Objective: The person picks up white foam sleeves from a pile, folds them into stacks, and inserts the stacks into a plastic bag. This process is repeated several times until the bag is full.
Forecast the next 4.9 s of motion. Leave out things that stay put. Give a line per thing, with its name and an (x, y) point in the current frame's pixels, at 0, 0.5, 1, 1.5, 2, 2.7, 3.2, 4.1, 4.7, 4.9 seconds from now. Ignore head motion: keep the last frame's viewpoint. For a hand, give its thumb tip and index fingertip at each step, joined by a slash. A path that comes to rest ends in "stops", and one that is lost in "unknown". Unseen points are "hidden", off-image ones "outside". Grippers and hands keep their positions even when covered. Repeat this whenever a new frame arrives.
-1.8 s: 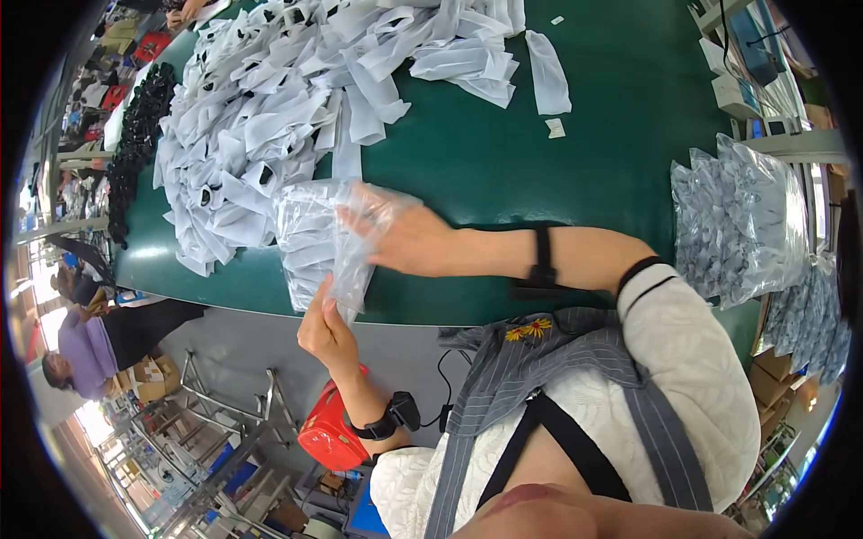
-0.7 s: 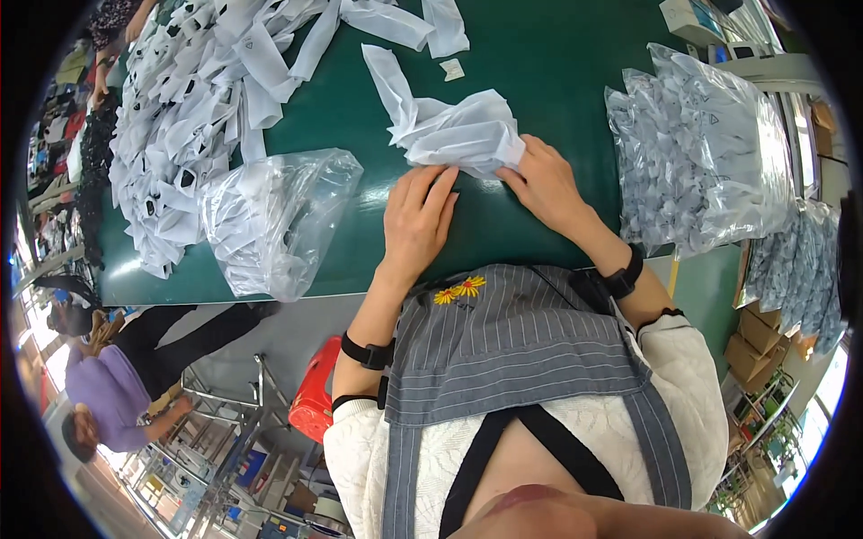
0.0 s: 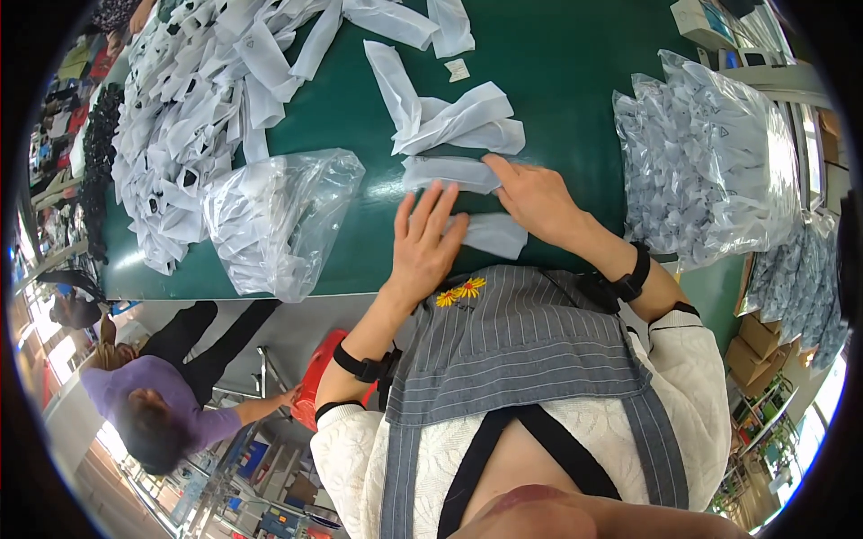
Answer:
stack of white foam sleeves: (483, 234) (474, 223) (476, 221) (462, 231) (461, 225) (389, 232) (382, 247) (377, 223) (359, 230) (303, 280)
white foam sleeve: (449, 174) (472, 203) (479, 203) hidden hidden hidden hidden hidden hidden hidden
white foam sleeve: (485, 133) (464, 137) (462, 147) (472, 153) (448, 196) (375, 206) hidden hidden hidden hidden
white foam sleeve: (454, 117) (454, 117) (454, 117) (454, 117) (454, 117) (454, 117) (351, 110) (393, 178) hidden hidden
left hand: (452, 229)/(461, 213) (458, 233)/(463, 197) (452, 231)/(462, 201) (440, 242)/(452, 218) (446, 242)/(455, 218) (384, 257)/(362, 225) (387, 275)/(365, 242) (389, 251)/(358, 204) (273, 290)/(230, 286) (266, 307)/(242, 299)
right hand: (497, 186)/(495, 172) (488, 146)/(496, 130) (485, 152)/(499, 140) (523, 169)/(532, 173) (498, 209)/(490, 193) (420, 199)/(399, 185) (313, 145)/(320, 105) (398, 242)/(351, 203) (398, 252)/(351, 215) (340, 290)/(285, 261)

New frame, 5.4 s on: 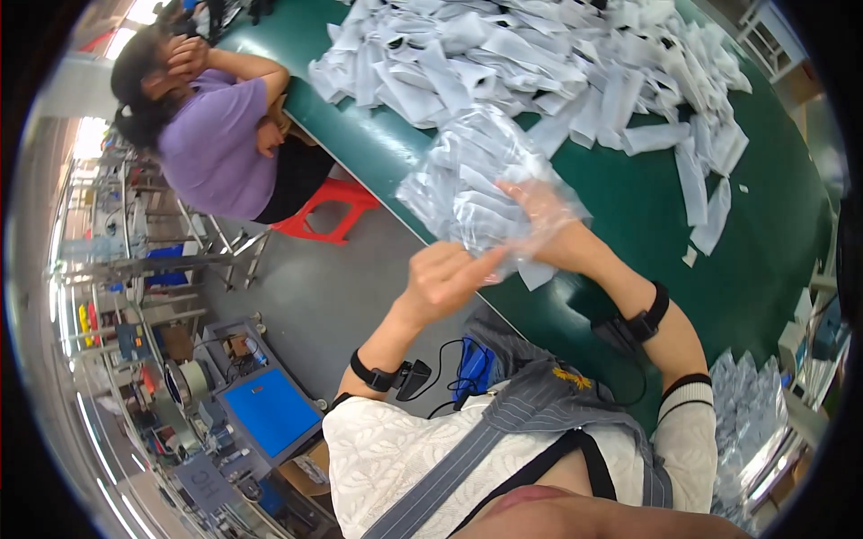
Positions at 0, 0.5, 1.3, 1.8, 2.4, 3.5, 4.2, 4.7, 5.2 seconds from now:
clear plastic bag of sleeves: (485, 186) (504, 181) (518, 158) (535, 169) stops
stack of white foam sleeves: (502, 216) (485, 188) hidden hidden hidden hidden hidden hidden hidden
white foam sleeve: (657, 136) (657, 136) (657, 136) (689, 129) (673, 239) (636, 303) (641, 302) hidden hidden
white foam sleeve: (692, 182) (692, 182) (692, 182) (692, 182) (671, 267) (659, 269) (632, 283) hidden hidden
white foam sleeve: hidden hidden hidden hidden (721, 256) (721, 256) (684, 288) hidden hidden
white foam sleeve: hidden hidden hidden hidden (703, 203) (703, 203) (703, 203) (703, 203) (732, 249)
left hand: (486, 269)/(501, 251) (562, 273)/(575, 251) (635, 229)/(649, 215) (718, 158)/(726, 136) (711, 282)/(727, 275) (676, 329)/(690, 329) (682, 324)/(697, 304) (676, 326)/(689, 306) (677, 333)/(690, 315)
right hand: (500, 245)/(490, 186) (460, 216)/(462, 160) (606, 203)/(598, 185) (743, 153)/(752, 138) (730, 307)/(740, 297) (707, 321)/(716, 308) (707, 299)/(711, 288) (770, 266)/(775, 263) (767, 269)/(769, 269)

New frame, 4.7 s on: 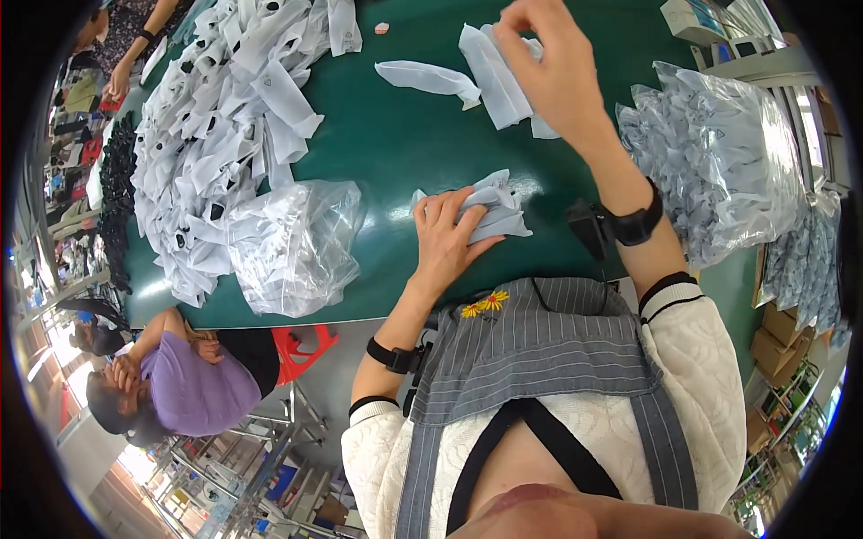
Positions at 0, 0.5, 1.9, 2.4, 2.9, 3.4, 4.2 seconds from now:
white foam sleeve: (426, 78) (490, 77) hidden hidden hidden hidden hidden
white foam sleeve: (494, 77) (494, 77) (466, 89) (456, 153) (466, 175) hidden hidden
stack of white foam sleeves: (475, 210) (482, 213) (491, 224) (494, 221) (482, 209) (426, 215) (322, 242)
left hand: (497, 235)/(481, 209) (505, 241)/(489, 216) (510, 255)/(493, 218) (512, 254)/(495, 203) (492, 243)/(483, 187) (335, 280)/(312, 263) (299, 280)/(293, 270)
right hand: (489, 56)/(493, 42) (488, 67)/(492, 61) (451, 103)/(458, 93) (503, 167)/(482, 139) (503, 242)/(478, 180) (468, 249)/(438, 189) (343, 283)/(333, 226)

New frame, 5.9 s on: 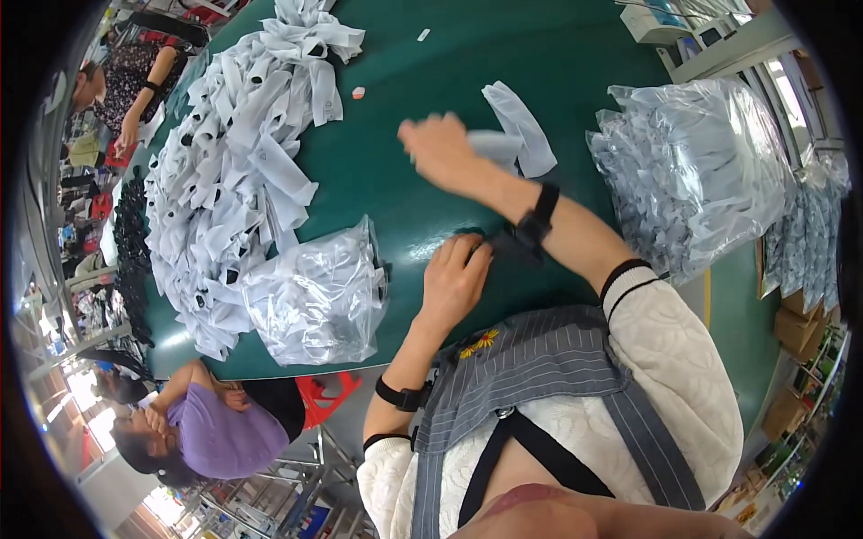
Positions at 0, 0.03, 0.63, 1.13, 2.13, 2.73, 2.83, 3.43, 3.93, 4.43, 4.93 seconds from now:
white foam sleeve: (488, 148) (472, 162) (457, 224) (440, 250) hidden hidden hidden hidden hidden hidden hidden
white foam sleeve: (520, 128) (520, 128) (523, 134) (447, 183) hidden hidden hidden hidden hidden hidden hidden
stack of white foam sleeves: hidden hidden hidden hidden (399, 260) (460, 307) (462, 311) (458, 293) (458, 284) (466, 279) (462, 290)
white foam sleeve: hidden hidden hidden hidden (375, 184) (478, 238) (477, 246) (454, 263) (466, 266) hidden hidden
white foam sleeve: hidden hidden hidden hidden (362, 163) (446, 197) (446, 197) (446, 197) (446, 197) (443, 196) (451, 216)
white foam sleeve: hidden hidden hidden hidden (359, 134) (433, 165) stops
white foam sleeve: hidden hidden hidden hidden (400, 74) (530, 122) stops
left hand: (483, 263)/(487, 245) (483, 258)/(487, 240) (450, 261)/(447, 234) (409, 275)/(406, 260) (415, 270)/(410, 255) (473, 321)/(473, 298) (473, 327)/(474, 304) (471, 307)/(473, 287) (471, 302)/(472, 282) (480, 297)/(472, 268) (472, 304)/(469, 272)
right hand: (417, 138)/(424, 128) (408, 163)/(414, 154) (494, 183)/(504, 170) (346, 218)/(354, 209) (370, 141)/(342, 130) (511, 210)/(519, 199) (506, 208)/(514, 203) (416, 268)/(425, 258) (466, 230)/(460, 227) (480, 207)/(463, 184) (479, 243)/(473, 224)

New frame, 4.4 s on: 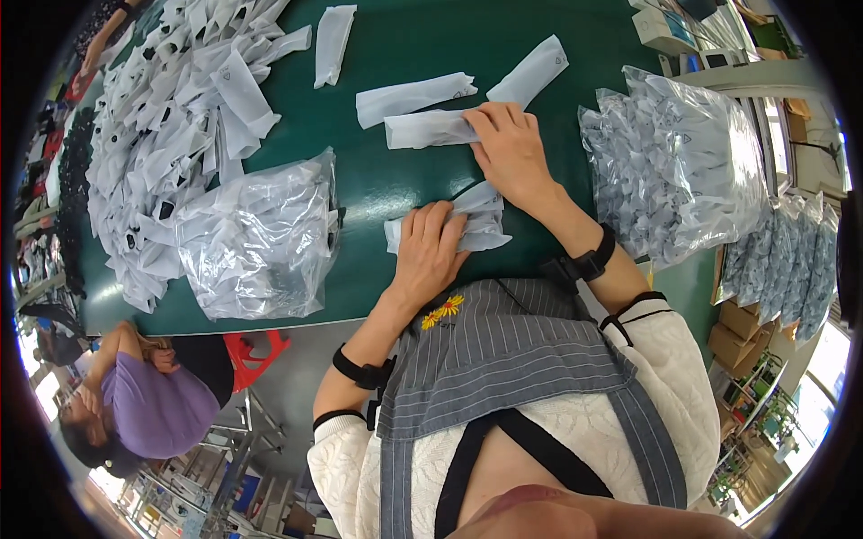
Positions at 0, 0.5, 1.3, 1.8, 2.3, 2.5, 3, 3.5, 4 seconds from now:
clear plastic bag of sleeves: (256, 239) (256, 239) (256, 239) (256, 239) (256, 239) (254, 249) (250, 261) (268, 257) (270, 251)
stack of white foam sleeves: (452, 224) (446, 236) (442, 214) (439, 201) (401, 207) (343, 251) (249, 281) (273, 271) (266, 261)
white foam sleeve: (434, 128) (439, 151) (424, 183) hidden hidden hidden hidden hidden hidden
left hand: (464, 249)/(463, 210) (453, 255)/(459, 214) (447, 254)/(442, 210) (454, 234)/(434, 173) (347, 255)/(319, 221) (290, 283)/(272, 267) (262, 307)/(254, 298) (304, 308)/(303, 295) (315, 304)/(313, 282)
right hand: (481, 143)/(468, 111) (475, 182)/(469, 159) (466, 189)/(446, 169) (461, 237)/(447, 174) (450, 243)/(415, 198) (404, 274)/(356, 228) (270, 303)/(259, 266) (289, 313)/(270, 288) (287, 297)/(260, 275)

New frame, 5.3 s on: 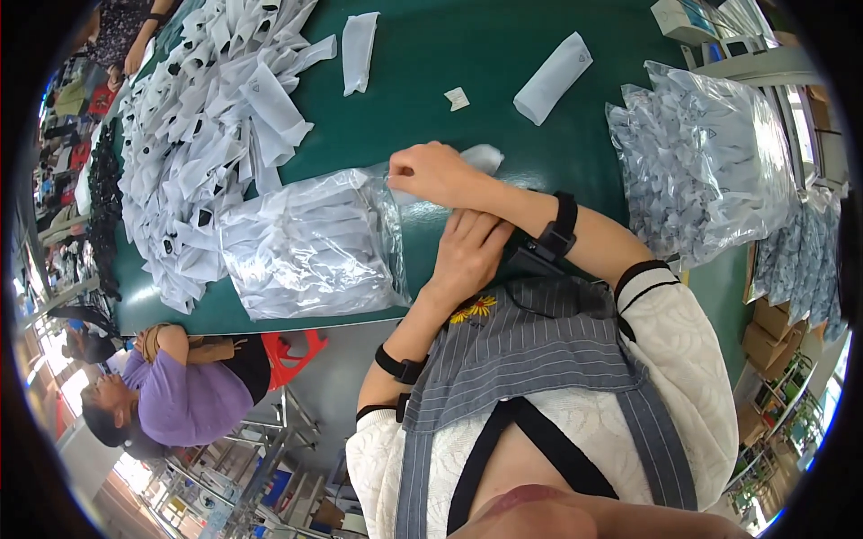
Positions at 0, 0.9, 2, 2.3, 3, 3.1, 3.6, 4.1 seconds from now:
white foam sleeve: (458, 167) (466, 200) hidden hidden hidden hidden hidden hidden
white foam sleeve: (553, 78) (443, 184) hidden hidden hidden hidden hidden hidden
white foam sleeve: (359, 53) (359, 53) (363, 92) (365, 65) hidden hidden hidden hidden
white foam sleeve: (275, 105) (275, 105) (275, 105) (275, 105) (275, 105) (283, 110) (434, 107) (429, 166)
stack of white foam sleeves: hidden hidden (399, 204) (400, 224) (407, 207) (404, 207) (413, 216) (398, 209)
left hand: (495, 236)/(511, 213) (423, 208)/(425, 189) (427, 218)/(409, 188) (424, 239)/(409, 212) (424, 226)/(404, 199) (424, 223)/(398, 196) (445, 239)/(412, 192) (429, 231)/(394, 188)
right hand: (400, 177)/(396, 170) (365, 165)/(375, 163) (322, 80)/(319, 62) (302, 96)/(305, 90) (280, 147)/(290, 137) (271, 133)/(277, 122) (329, 129)/(334, 117) (350, 177)/(354, 166)

